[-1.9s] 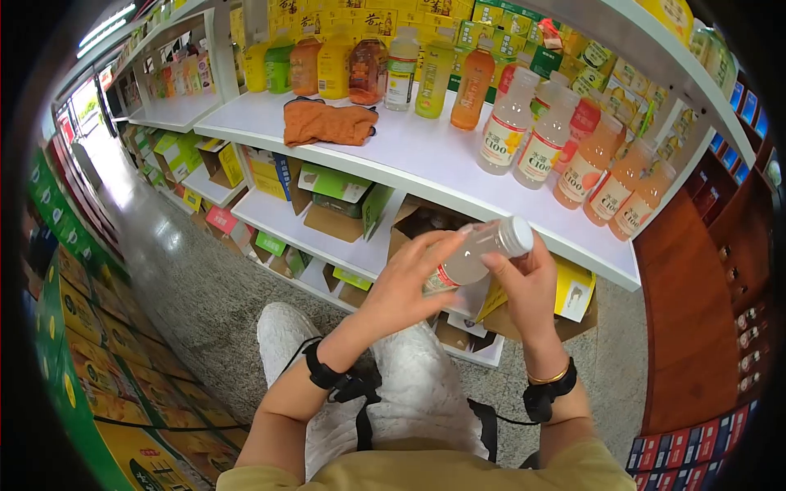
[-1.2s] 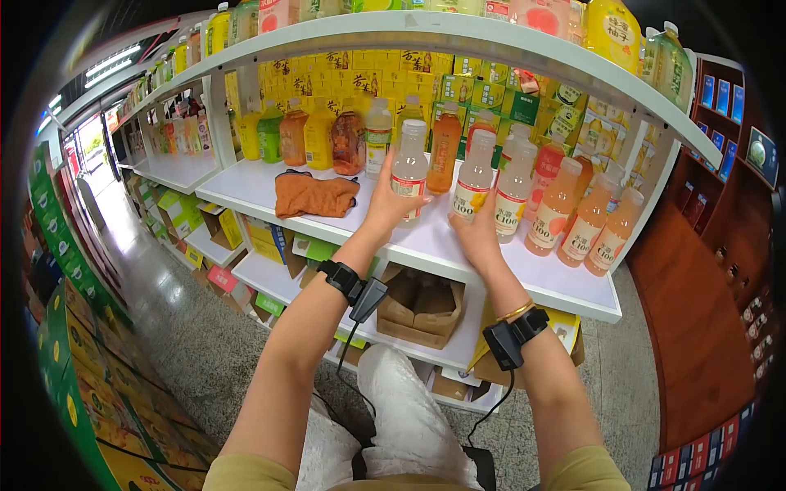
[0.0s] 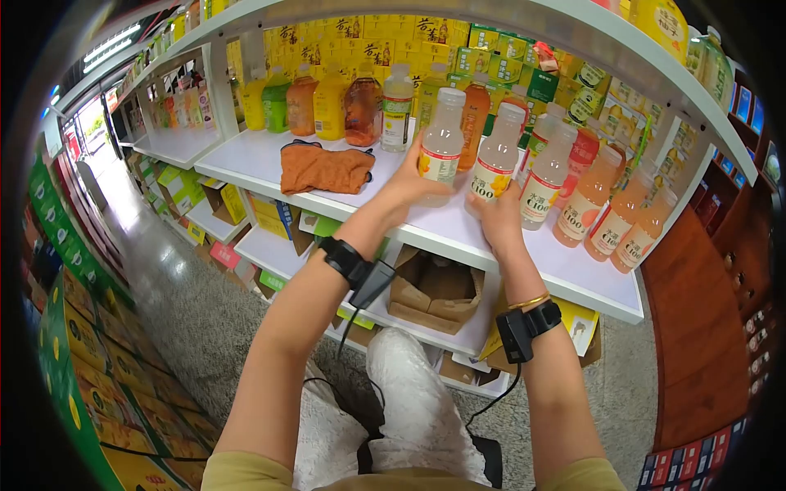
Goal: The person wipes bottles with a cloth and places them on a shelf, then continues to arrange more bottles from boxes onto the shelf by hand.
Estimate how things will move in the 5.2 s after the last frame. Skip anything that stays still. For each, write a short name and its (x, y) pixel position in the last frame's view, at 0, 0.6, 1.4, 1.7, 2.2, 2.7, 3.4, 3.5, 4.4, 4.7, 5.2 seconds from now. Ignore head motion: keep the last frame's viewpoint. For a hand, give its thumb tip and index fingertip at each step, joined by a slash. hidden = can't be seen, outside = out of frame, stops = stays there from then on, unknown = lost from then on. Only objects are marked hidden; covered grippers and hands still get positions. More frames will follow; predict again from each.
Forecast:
orange cloth: (324, 169) (324, 169) (324, 169) (324, 169) (324, 169) (317, 169) (307, 171) (306, 170) (312, 168) (317, 168) (145, 255)
left hand: (454, 190)/(427, 127) (464, 192)/(443, 132) (463, 192)/(442, 130) (461, 194)/(445, 135) (463, 195)/(451, 137) (364, 178)/(353, 155) (354, 178)/(351, 164) (352, 177)/(350, 163) (353, 183)/(351, 163) (346, 168)/(333, 157) (156, 257)/(166, 236)
right hand: (470, 194)/(496, 177) (476, 193)/(497, 179) (509, 208)/(544, 190) (525, 202)/(560, 181) (521, 208)/(544, 188) (504, 284)/(518, 262) (434, 320)/(437, 317) (436, 314)/(438, 310) (446, 256)/(448, 248) (439, 271)/(435, 261) (436, 289)/(429, 276)

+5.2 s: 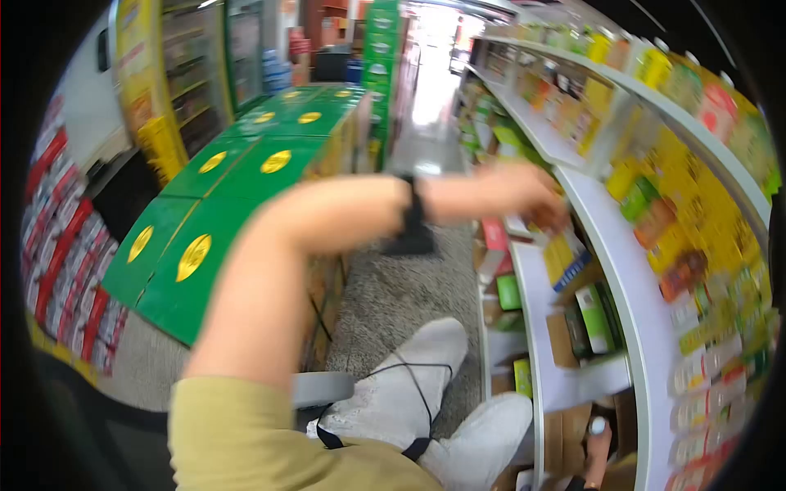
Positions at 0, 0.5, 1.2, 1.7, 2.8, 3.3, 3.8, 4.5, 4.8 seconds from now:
cloudy white C100 drink bottle: (597, 430) (598, 433) (543, 397) (518, 340) (520, 336) (652, 258) (673, 275) (679, 285) (680, 286)
cloudy white C100 drink bottle: hidden hidden hidden hidden (600, 422) (663, 389) (693, 324) stops
orange cloth: (544, 211) hidden hidden hidden hidden hidden (287, 166) stops
left hand: (534, 216)/(556, 216) (387, 171)/(427, 146) (534, 426)/(551, 393) (520, 365)/(526, 347) (513, 360)/(529, 344) (653, 303)/(663, 261) (677, 302)/(677, 251) (665, 318)/(678, 278) (663, 322)/(678, 283)
right hand: (587, 431)/(594, 419) (575, 445)/(598, 435) (590, 423)/(594, 411) (594, 420)/(606, 415) (589, 438)/(607, 416) (639, 407)/(679, 374) (686, 314)/(704, 316) (663, 338)/(696, 338) (665, 335)/(697, 341)

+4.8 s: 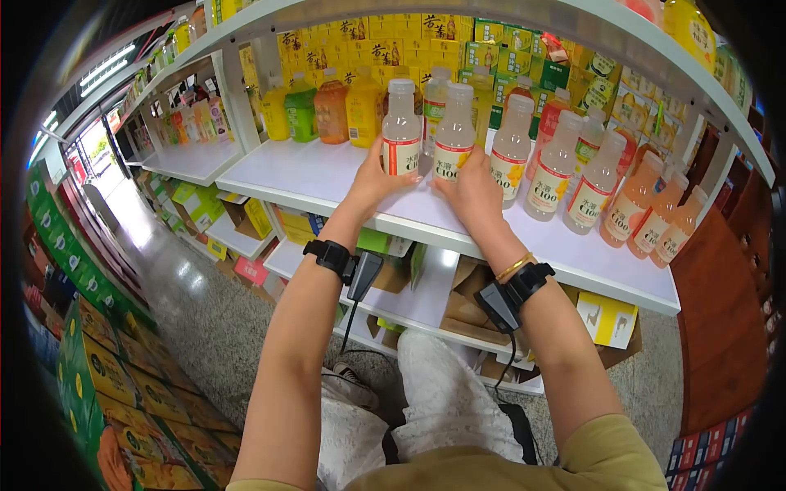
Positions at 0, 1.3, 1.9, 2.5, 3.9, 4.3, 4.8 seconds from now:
cloudy white C100 drink bottle: hidden hidden hidden hidden (499, 291) (507, 315) (545, 368)
open brown cardboard box: (486, 301) (486, 301) (494, 280) (500, 284) (485, 270) (502, 285) (482, 307)
left hand: (419, 180)/(396, 135) (393, 243)/(400, 230) (453, 349)/(471, 332) (438, 375)/(448, 368) (470, 333)/(482, 314) (450, 308)/(454, 304) (434, 319)/(429, 316)
right hand: (436, 185)/(474, 150) (484, 318)/(488, 297) (508, 298)/(504, 293) (488, 250)/(489, 245) (492, 292)/(486, 287) (509, 318)/(516, 300) (590, 353)/(589, 348)

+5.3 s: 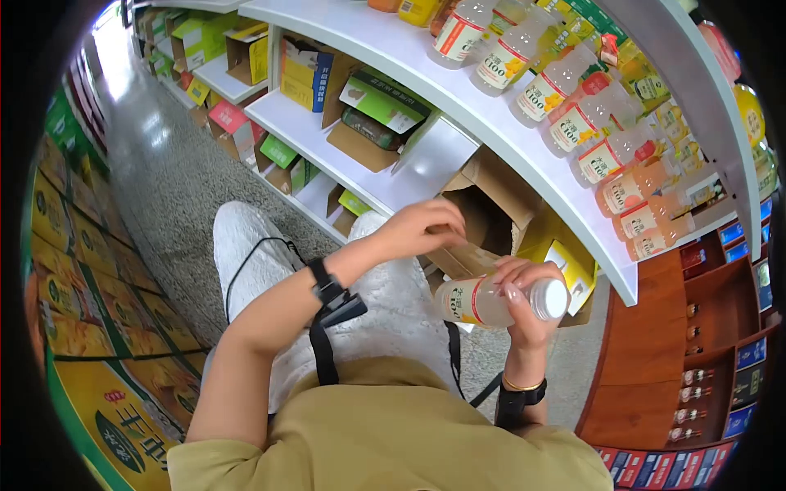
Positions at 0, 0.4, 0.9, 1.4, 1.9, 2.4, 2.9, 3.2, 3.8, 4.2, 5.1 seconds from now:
cloudy white C100 drink bottle: (464, 27) (464, 27) (464, 27) (464, 27) (464, 27) (464, 27) (473, 20) (477, 23) (496, 22) (496, 22) (484, 23)
cloudy white C100 drink bottle: (494, 301) (446, 299) outside outside outside stops
left hand: (450, 233)/(455, 223) (405, 342)/(435, 309) (424, 35)/(417, 18) (431, 23)/(427, 7) (429, 23)/(424, 5) (432, 19)/outside (478, 52)/outside (480, 55)/(463, 2) (508, 78)/(527, 33) (512, 82)/(524, 26) (481, 50)/outside
right hand: (506, 288)/(521, 283) (434, 295)/(446, 275) (546, 178)/(559, 161) (536, 159)/(541, 155) (532, 154)/(539, 149) (536, 153)/(540, 150) (535, 154)/(540, 150) (535, 154)/(540, 150) (653, 320)/(660, 295) (673, 302)/(662, 291) (520, 135)/(524, 128)

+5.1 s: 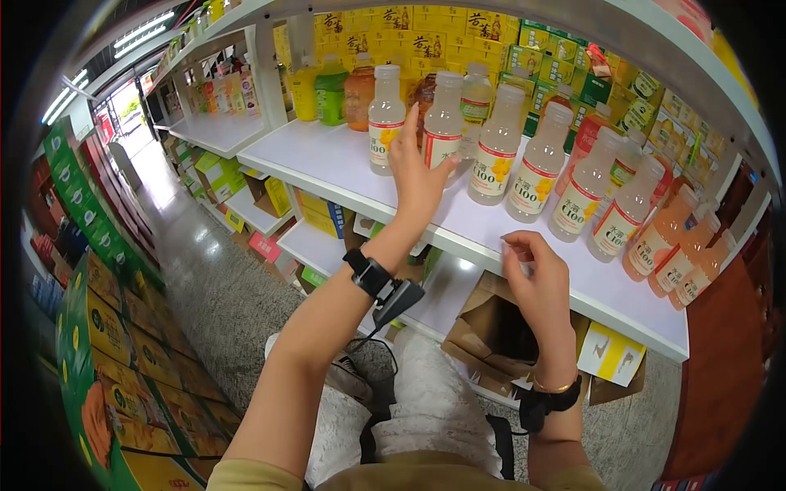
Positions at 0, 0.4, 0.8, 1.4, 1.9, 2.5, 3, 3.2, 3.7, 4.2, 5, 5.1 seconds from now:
cloudy white C100 drink bottle: (496, 147) (496, 147) (496, 147) (496, 147) (496, 147) (496, 147) (496, 147) (493, 148) (493, 144) (487, 142) stops
left hand: (452, 161)/(411, 107) (461, 162)/(415, 97) (456, 167)/(421, 108) (408, 148)/(370, 105) (409, 152)/(379, 106) (407, 154)/(370, 112) (403, 154)/(370, 110) stops
right hand: (507, 254)/(512, 241) (494, 247)/(498, 241) (490, 247)/(496, 240) (491, 248)/(496, 241) (469, 233)/(487, 197) (423, 162)/(451, 144) (437, 185)/(470, 145) (467, 183)/(512, 141) (467, 170)/(508, 142) (455, 170)/(485, 158) (528, 204)/(570, 174) (548, 210)/(590, 186)

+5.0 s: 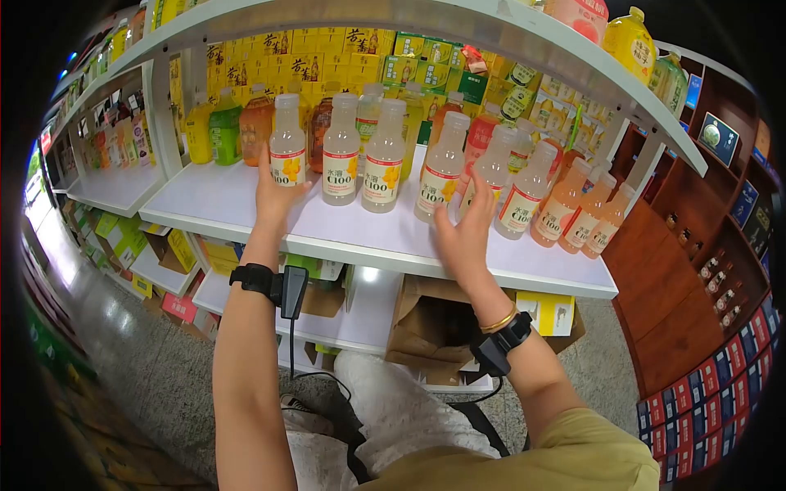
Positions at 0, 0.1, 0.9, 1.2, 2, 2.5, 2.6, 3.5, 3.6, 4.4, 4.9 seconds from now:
left hand: (307, 187)/(270, 144) (308, 187)/(271, 142) (299, 178)/(264, 140) (382, 213)/(393, 188) (481, 222)/(505, 206) (479, 227)/(500, 210) (479, 226)/(501, 212) (456, 227)/(468, 205) (438, 210)/(422, 161) (456, 205)/(426, 144) (392, 184)/(361, 134)
right hand: (441, 207)/(475, 172) (459, 207)/(494, 178) (505, 226)/(518, 201) (503, 225)/(517, 204) (503, 226)/(525, 214) (503, 225)/(528, 203) (503, 224)/(526, 207) (523, 245)/(548, 226) (517, 250)/(534, 233) (510, 256)/(514, 252) (510, 258)/(514, 251)

